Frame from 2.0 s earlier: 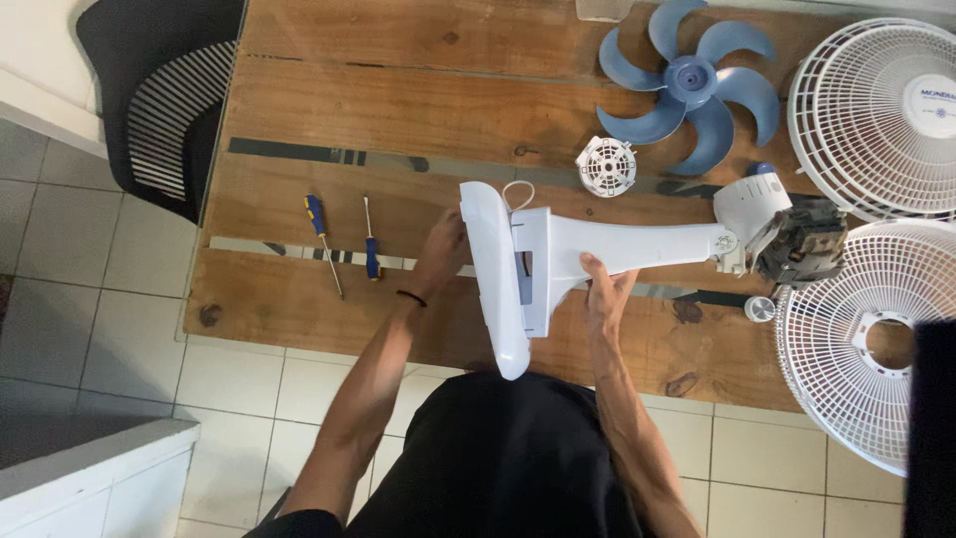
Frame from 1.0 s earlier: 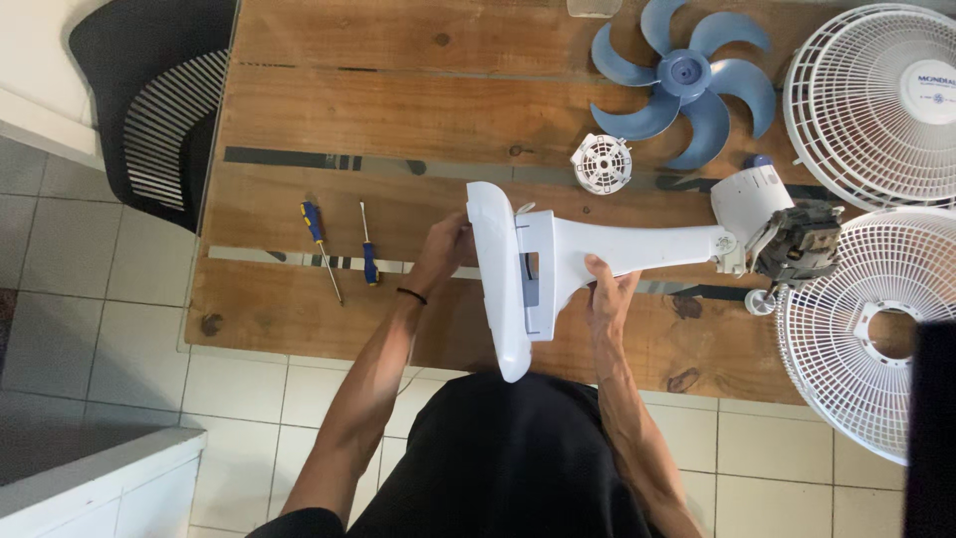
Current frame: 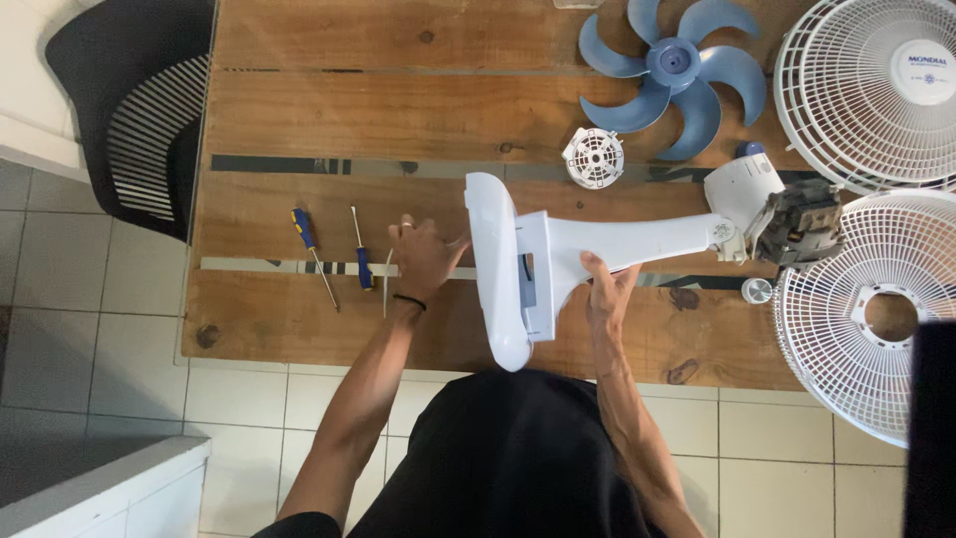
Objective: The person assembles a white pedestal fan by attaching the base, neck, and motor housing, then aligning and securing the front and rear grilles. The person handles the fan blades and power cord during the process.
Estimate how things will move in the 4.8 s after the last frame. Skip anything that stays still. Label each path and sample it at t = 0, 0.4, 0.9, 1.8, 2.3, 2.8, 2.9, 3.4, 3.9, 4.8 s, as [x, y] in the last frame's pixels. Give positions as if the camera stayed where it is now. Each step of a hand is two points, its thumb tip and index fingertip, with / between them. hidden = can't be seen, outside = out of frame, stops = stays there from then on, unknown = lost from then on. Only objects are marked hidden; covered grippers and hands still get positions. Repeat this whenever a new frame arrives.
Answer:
white plastic fan base: [497, 271] [497, 276] [499, 282] [469, 287] [472, 287] [482, 289] [480, 290] [476, 285] [478, 278] [505, 275]
white fan neck with motor: [654, 241] [660, 243] [653, 243] [654, 228] [654, 224] [652, 225] [651, 225] [645, 220] [648, 211] [632, 219]
white power cord: [390, 259] hidden hidden hidden hidden [452, 359] stops
left hand: [470, 240]/[453, 231] [469, 232]/[466, 205] [473, 236]/[466, 231] [457, 227]/[499, 223] [463, 227]/[504, 222] [468, 230]/[505, 225] [463, 226]/[500, 220] [442, 221]/[472, 208] [426, 228]/[461, 202] [479, 230]/[443, 223]
right hand: [588, 257]/[615, 236] [595, 256]/[620, 233] [590, 256]/[613, 237] [581, 251]/[608, 226] [578, 244]/[604, 222] [582, 247]/[605, 226] [581, 247]/[607, 226] [567, 244]/[602, 218] [550, 240]/[592, 213] [525, 251]/[564, 227]

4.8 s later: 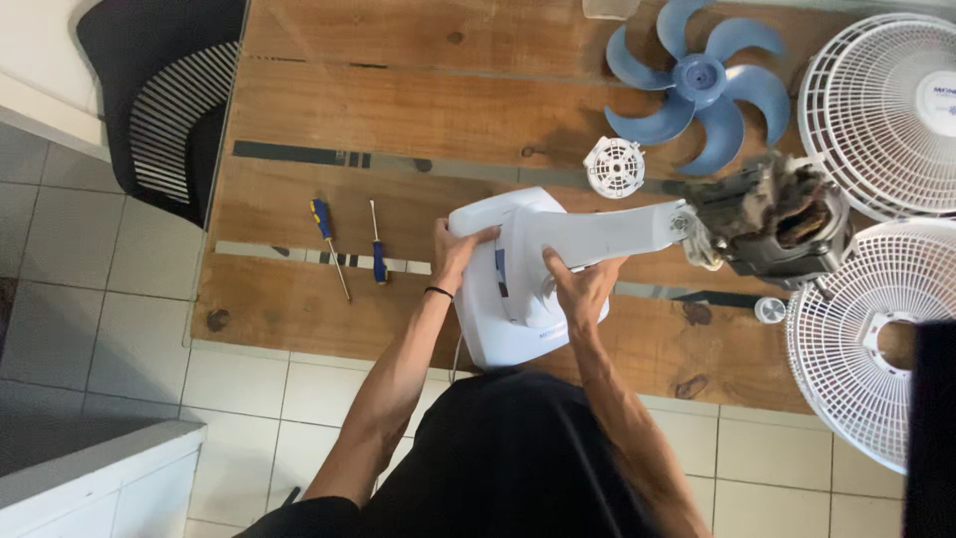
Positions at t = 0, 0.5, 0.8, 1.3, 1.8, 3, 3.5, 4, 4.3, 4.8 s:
white plastic fan base: [520, 278] [525, 268] [528, 266] [528, 265] [526, 268] [525, 269] [522, 272] [515, 267] [507, 253] [489, 215]
white fan neck with motor: [654, 230] [619, 223] [592, 219] [575, 227] [573, 227] [540, 218] [524, 224] [514, 225] [505, 206] [496, 150]
left hand: [498, 231]/[461, 223] [504, 229]/[474, 217] [500, 231]/[475, 217] [491, 304]/[451, 241] [489, 302]/[480, 258] [495, 323]/[482, 255] [511, 310]/[490, 244] [510, 301]/[484, 238] [501, 280]/[479, 225] [525, 192]/[500, 139]
right hand: [545, 255]/[586, 234] [531, 247]/[598, 225] [521, 242]/[576, 223] [510, 249]/[569, 230] [504, 280]/[544, 239] [501, 282]/[545, 252] [496, 284]/[547, 234] [504, 252]/[516, 219] [489, 222]/[498, 191] [477, 164]/[489, 131]

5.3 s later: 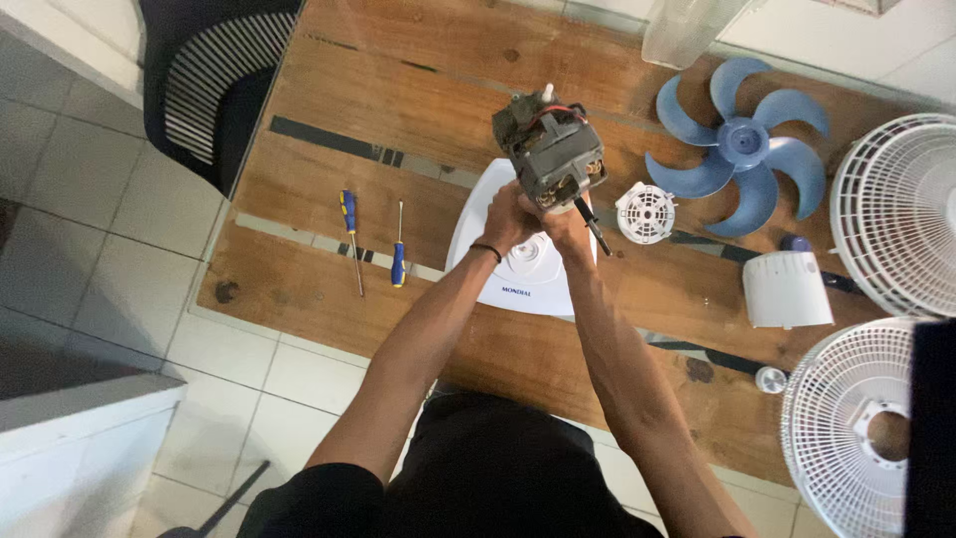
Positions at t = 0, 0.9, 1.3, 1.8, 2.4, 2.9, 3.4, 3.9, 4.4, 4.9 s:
white plastic fan base: [520, 242] [563, 262] [592, 246] [615, 244] [583, 200] [537, 198] [538, 165] [588, 303] [519, 260] [478, 238]
white fan neck with motor: [541, 190] [535, 197] [474, 163] [447, 155] [456, 142] [471, 137] [488, 131] [506, 125] [509, 152] [520, 198]
white power cord: [454, 386] [454, 386] [454, 386] [454, 386] [537, 355] [551, 305] [548, 307] [472, 401] [402, 331] [402, 331]
left hand: [557, 208]/[551, 181] [563, 234]/[568, 199] [547, 179]/[529, 153] [514, 154]/[504, 139] [498, 145]/[502, 142] [502, 176]/[507, 173] [518, 156]/[523, 156] [558, 137]/[552, 129] [546, 193]/[510, 145] [550, 211]/[515, 169]
right hand: [523, 201]/[536, 177] [598, 256]/[626, 244] [595, 264]/[642, 243] [568, 274]/[632, 266] [539, 303]/[576, 273] [567, 250]/[622, 177] [613, 268]/[628, 236] [651, 348]/[701, 298] [592, 242]/[630, 214] [528, 224]/[536, 204]

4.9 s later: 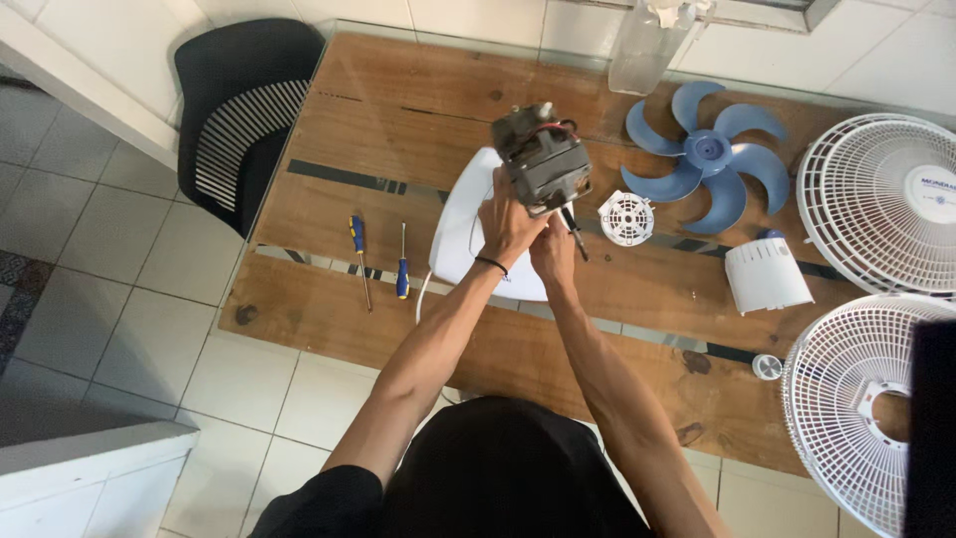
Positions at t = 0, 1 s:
white plastic fan base: [491, 232] [524, 254]
left hand: [556, 201]/[523, 166] [537, 241]/[519, 216]
right hand: [536, 221]/[542, 203] [567, 257]/[577, 238]

